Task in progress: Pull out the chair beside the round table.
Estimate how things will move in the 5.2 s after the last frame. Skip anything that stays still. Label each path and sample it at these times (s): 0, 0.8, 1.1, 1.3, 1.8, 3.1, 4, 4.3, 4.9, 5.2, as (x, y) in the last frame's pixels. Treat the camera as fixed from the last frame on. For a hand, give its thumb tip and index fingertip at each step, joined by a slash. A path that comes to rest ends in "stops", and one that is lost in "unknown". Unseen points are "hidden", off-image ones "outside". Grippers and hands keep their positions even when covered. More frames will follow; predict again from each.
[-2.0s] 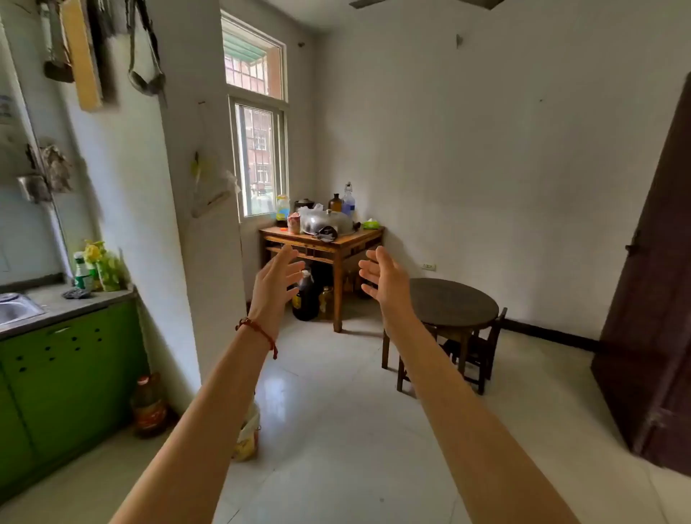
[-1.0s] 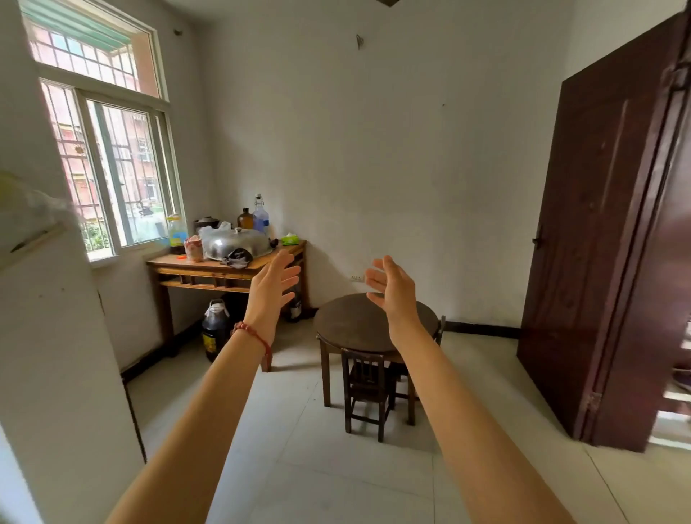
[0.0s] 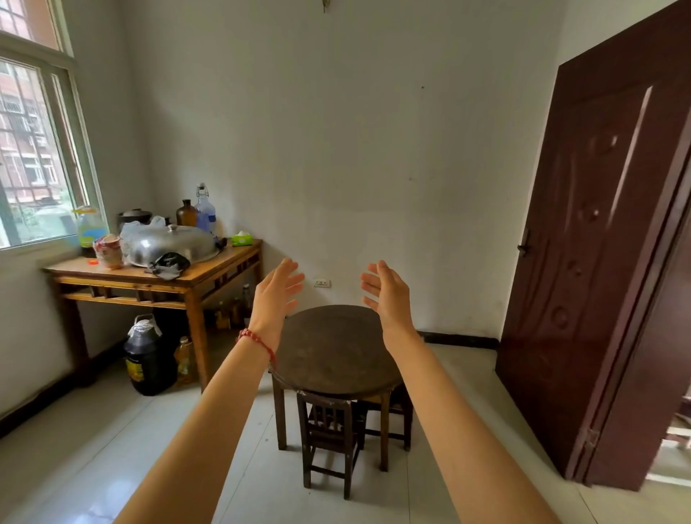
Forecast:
left hand: (289, 259)/(298, 261) (290, 226)/(297, 230) (301, 228)/(308, 232) (311, 228)/(316, 232) (324, 231)/(328, 236) (318, 323)/(319, 332) (317, 379)/(321, 378) (317, 401)/(319, 399) (314, 410)/(314, 410) (310, 419)/(310, 419)
right hand: (379, 261)/(365, 264) (352, 229)/(349, 233) (355, 231)/(351, 234) (359, 230)/(356, 233) (366, 234)/(362, 238) (348, 325)/(346, 332) (334, 381)/(335, 383) (333, 406)/(336, 403) (335, 409)/(330, 407) (331, 417)/(327, 414)

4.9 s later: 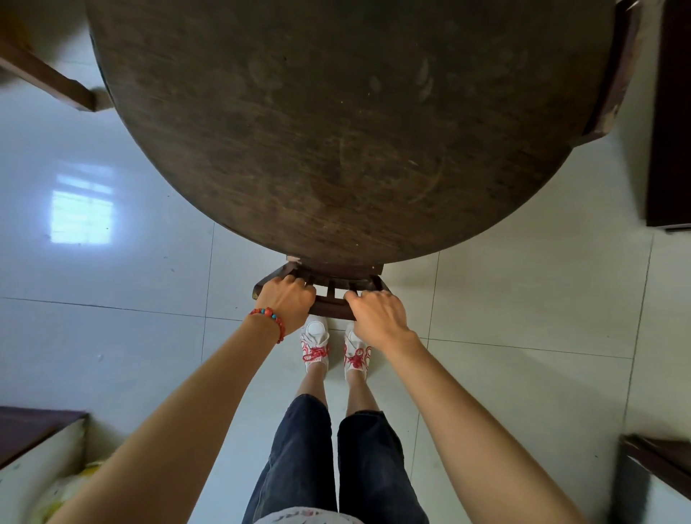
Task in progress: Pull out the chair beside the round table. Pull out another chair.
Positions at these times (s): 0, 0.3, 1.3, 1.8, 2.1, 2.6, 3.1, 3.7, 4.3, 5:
small dark wooden chair with large chipped patches: (333, 287) (328, 306) (321, 332) (315, 343) (314, 349) (314, 352) (316, 386) stops
left hand: (311, 300)/(310, 284) (307, 336)/(306, 318) (297, 379)/(299, 359) (295, 390)/(296, 371) (296, 400)/(295, 380) (293, 409)/(296, 388) (305, 346)/(299, 340) (269, 125)/(296, 125) unknown
right hand: (362, 311)/(349, 294) (357, 347)/(345, 324) (347, 390)/(334, 361) (343, 402)/(331, 373) (340, 411)/(328, 378) (340, 421)/(328, 385) (329, 362)/(334, 356) (517, 187)/(486, 160) unknown

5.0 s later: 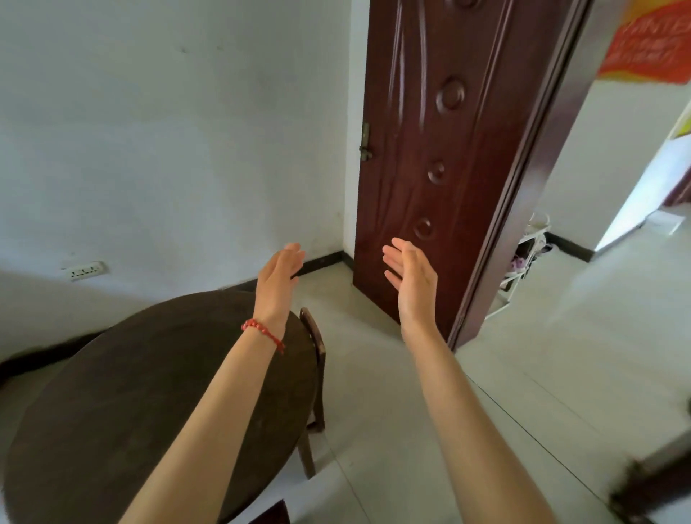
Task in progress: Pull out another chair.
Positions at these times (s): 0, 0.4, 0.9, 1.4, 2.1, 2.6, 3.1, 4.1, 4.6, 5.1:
small dark wooden chair with cracked seat: (315, 362) (315, 362) (315, 362) (315, 362) (315, 362) (315, 362) (315, 362) (315, 362) (315, 362) (315, 330)
left hand: (292, 244)/(301, 243) (429, 237)/(430, 237) (446, 224)/(442, 225) (398, 183)/(399, 186) (364, 162)/(364, 163) (323, 177)/(317, 182) (270, 218)/(266, 224) (295, 307)/(294, 316) (314, 334)/(308, 342) (318, 334)/(318, 340)
right hand: (403, 248)/(389, 237) (540, 239)/(524, 232) (536, 225)/(522, 220) (462, 181)/(452, 179) (409, 153)/(402, 153) (351, 158)/(346, 161) (292, 191)/(286, 198) (281, 275)/(281, 282) (307, 310)/(300, 319) (312, 324)/(310, 330)

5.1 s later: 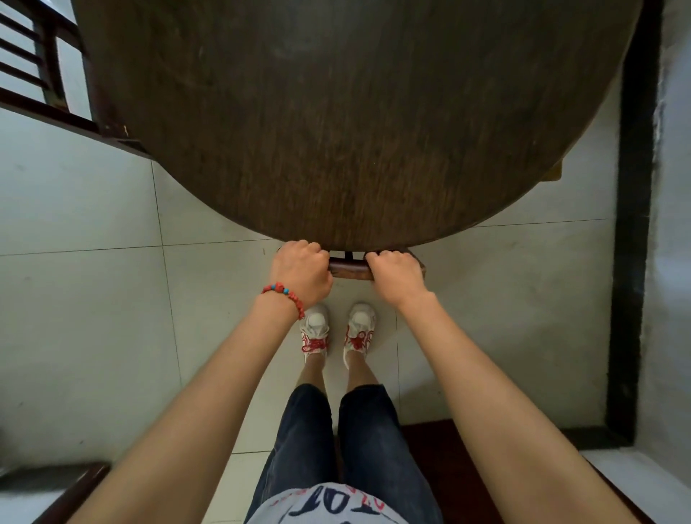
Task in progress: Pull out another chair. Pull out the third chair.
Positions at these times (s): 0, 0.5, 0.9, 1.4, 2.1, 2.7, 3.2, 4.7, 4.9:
small dark wooden chair with cracked seat: (349, 265) (356, 276) (352, 301) (331, 333) (327, 362) (299, 362) stops
left hand: (328, 264)/(322, 259) (337, 305)/(333, 292) (336, 355)/(328, 346) (306, 408)/(303, 394) (294, 451)/(301, 432) (271, 397)/(267, 375) unknown
right hand: (375, 267)/(371, 259) (388, 309)/(380, 294) (384, 364)/(380, 348) (356, 421)/(350, 404) (347, 466)/(340, 437) (330, 408)/(325, 397) unknown

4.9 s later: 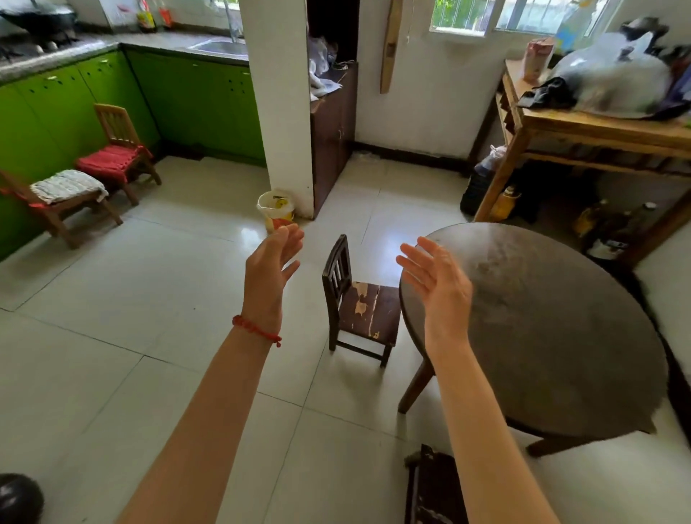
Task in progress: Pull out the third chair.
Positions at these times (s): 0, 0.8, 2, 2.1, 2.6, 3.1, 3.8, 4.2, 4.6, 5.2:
small dark wooden chair with large chipped patches: (360, 307) (360, 307) (360, 307) (360, 307) (360, 307) (358, 306) (353, 264) (338, 254) (306, 250) (270, 252)
left hand: (283, 229)/(302, 224) (309, 157)/(319, 159) (324, 179)/(327, 187) (328, 191)/(330, 198) (343, 245)/(338, 250) (344, 250)/(344, 246) (345, 209)/(346, 203) (327, 193)/(327, 191) (281, 186)/(283, 184) (244, 190)/(247, 191)
right hand: (435, 248)/(413, 238) (400, 168)/(387, 164) (359, 186)/(354, 189) (355, 200)/(352, 203) (328, 254)/(336, 264) (323, 259)/(334, 259) (327, 219)/(337, 220) (308, 205)/(319, 205) (262, 194)/(276, 197) (226, 195)/(238, 199)

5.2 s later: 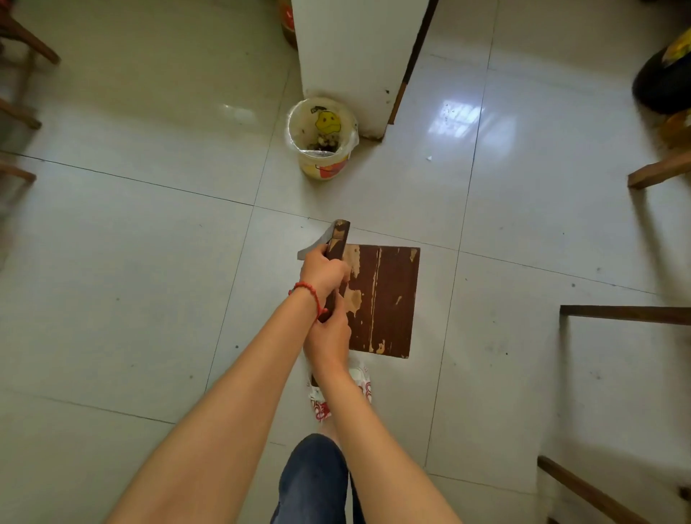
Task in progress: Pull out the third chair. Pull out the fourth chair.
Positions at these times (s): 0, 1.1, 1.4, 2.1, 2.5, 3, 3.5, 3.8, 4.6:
small dark wooden chair with large chipped patches: (365, 301) (337, 292) (347, 289) (350, 304) (350, 304) (350, 304) hidden hidden hidden
left hand: (344, 271)/(343, 255) (287, 249)/(272, 235) (298, 242)/(281, 221) (506, 33)/(513, 47) unknown
right hand: (303, 302)/(327, 285) (272, 293)/(278, 272) (306, 277)/(304, 266) outside/(688, 134) unknown

